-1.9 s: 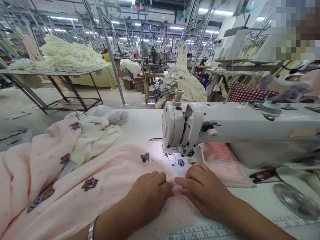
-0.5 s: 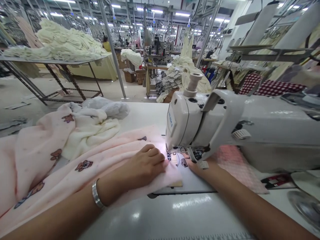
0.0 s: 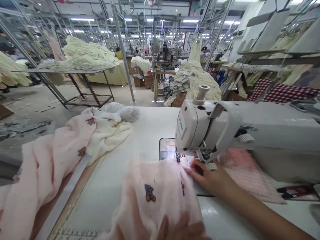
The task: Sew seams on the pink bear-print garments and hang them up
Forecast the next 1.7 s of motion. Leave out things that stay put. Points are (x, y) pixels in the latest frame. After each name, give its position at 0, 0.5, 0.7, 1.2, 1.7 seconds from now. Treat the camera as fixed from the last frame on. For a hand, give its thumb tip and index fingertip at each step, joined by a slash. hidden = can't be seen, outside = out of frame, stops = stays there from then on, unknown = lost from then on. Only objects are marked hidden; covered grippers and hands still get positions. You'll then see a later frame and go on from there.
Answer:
pink bear-print garment: (150, 197) (174, 213) (175, 210) (174, 208) (174, 204)
left hand: (180, 228)/(190, 211) (178, 188)/(182, 178) stops
right hand: (190, 165)/(194, 168) (189, 208)/(183, 176) (191, 197)/(186, 170) (190, 193)/(182, 172) (198, 172)/(188, 168)

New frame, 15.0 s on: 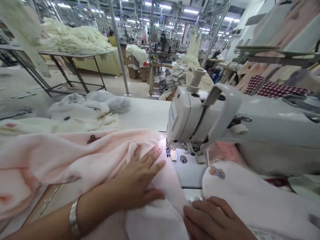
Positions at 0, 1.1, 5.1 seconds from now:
pink bear-print garment: (98, 167) (86, 199) (82, 177)
left hand: (164, 195)/(166, 164) (154, 150)/(153, 148) (174, 186)/(172, 163)

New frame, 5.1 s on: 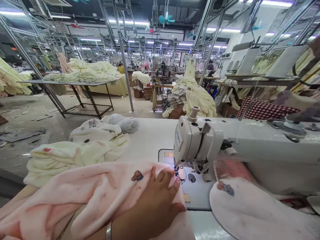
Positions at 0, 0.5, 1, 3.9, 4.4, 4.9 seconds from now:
pink bear-print garment: (100, 197) (114, 205) (113, 193) (86, 208) (95, 206) (97, 218)
left hand: (185, 207)/(181, 182) outside/(188, 217) outside/(186, 209) (161, 175)/(166, 179) (165, 183)/(170, 187) (187, 233)/(183, 210)

